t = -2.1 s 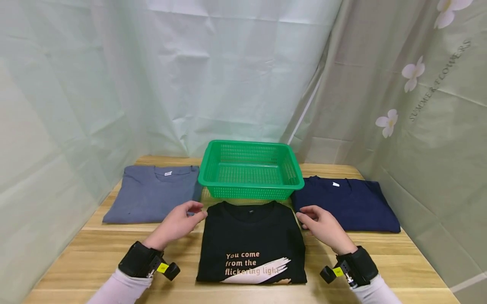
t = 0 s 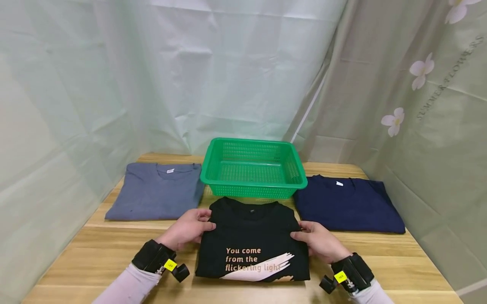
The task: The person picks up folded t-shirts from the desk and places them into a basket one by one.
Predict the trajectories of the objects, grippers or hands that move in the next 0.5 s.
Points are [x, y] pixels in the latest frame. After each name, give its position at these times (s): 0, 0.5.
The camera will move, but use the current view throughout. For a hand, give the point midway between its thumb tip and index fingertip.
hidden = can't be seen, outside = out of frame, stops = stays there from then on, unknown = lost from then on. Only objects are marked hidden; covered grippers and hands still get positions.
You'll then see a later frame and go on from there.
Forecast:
right hand: [281, 232] [289, 226]

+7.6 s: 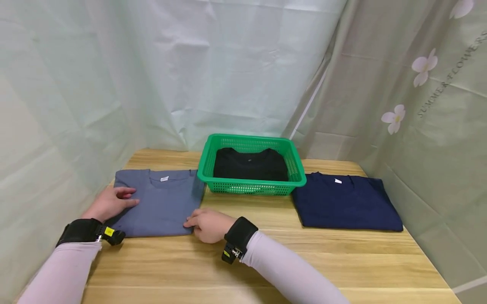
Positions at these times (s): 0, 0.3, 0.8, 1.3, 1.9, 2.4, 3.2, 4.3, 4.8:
grey-blue t-shirt: [156, 202] [155, 207] [154, 214] [152, 219] [150, 225] [149, 225] [144, 225] [132, 219] [127, 201]
left hand: [128, 196] [127, 200] [125, 206] [124, 211] [122, 215] [98, 204] [105, 200] unknown
right hand: [180, 228] [180, 233] [179, 243] [178, 251] [178, 259] [194, 218] [177, 209] [169, 205] [169, 186]

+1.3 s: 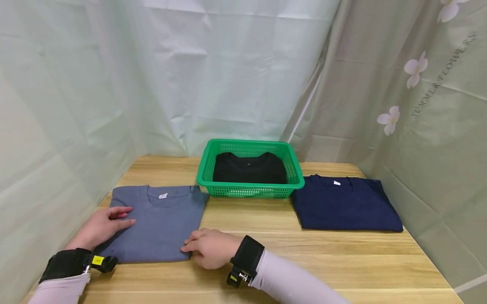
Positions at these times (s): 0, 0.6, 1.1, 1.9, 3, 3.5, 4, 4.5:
grey-blue t-shirt: [152, 223] [150, 228] [149, 229] [145, 229] [133, 222] [127, 204] [156, 189] [190, 182]
left hand: [125, 216] [123, 220] [99, 209] [107, 206] unknown
right hand: [178, 255] [178, 262] [194, 221] [177, 212] [169, 208] [169, 189] [195, 172] [227, 168]

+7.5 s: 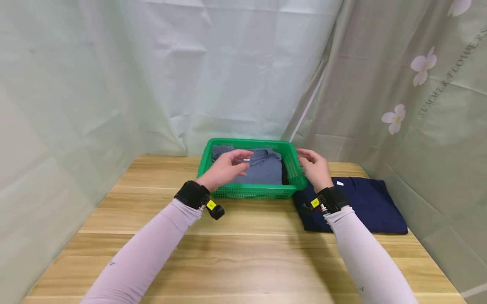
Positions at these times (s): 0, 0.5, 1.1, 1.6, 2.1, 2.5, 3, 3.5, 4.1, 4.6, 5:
navy t-shirt: [352, 204] [352, 204] [352, 204] [349, 205] [350, 211] [351, 218] [353, 226] [356, 235] stops
left hand: [243, 160] [280, 205] [302, 225] [305, 233] [304, 241] [304, 249] [304, 260] [306, 272] [295, 228] [300, 229] [301, 227]
right hand: [292, 153] [318, 165] [355, 189] [355, 198] [357, 205] [358, 210] [361, 218] [364, 225] [392, 226] [393, 230] [388, 226]

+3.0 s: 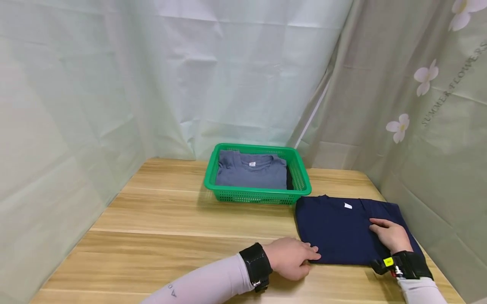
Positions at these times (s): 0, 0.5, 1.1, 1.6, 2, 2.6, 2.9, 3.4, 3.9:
navy t-shirt: [356, 231] [359, 239] [360, 241] [360, 241] [360, 242] [366, 244] [377, 240] [381, 224] hidden
left hand: [308, 263] [309, 275] [299, 231] [304, 232] [305, 230] [307, 229] [313, 224] [313, 207] unknown
right hand: [365, 224] [368, 231] [396, 232] [397, 237] [392, 233] [399, 239] [411, 237] [413, 218] unknown

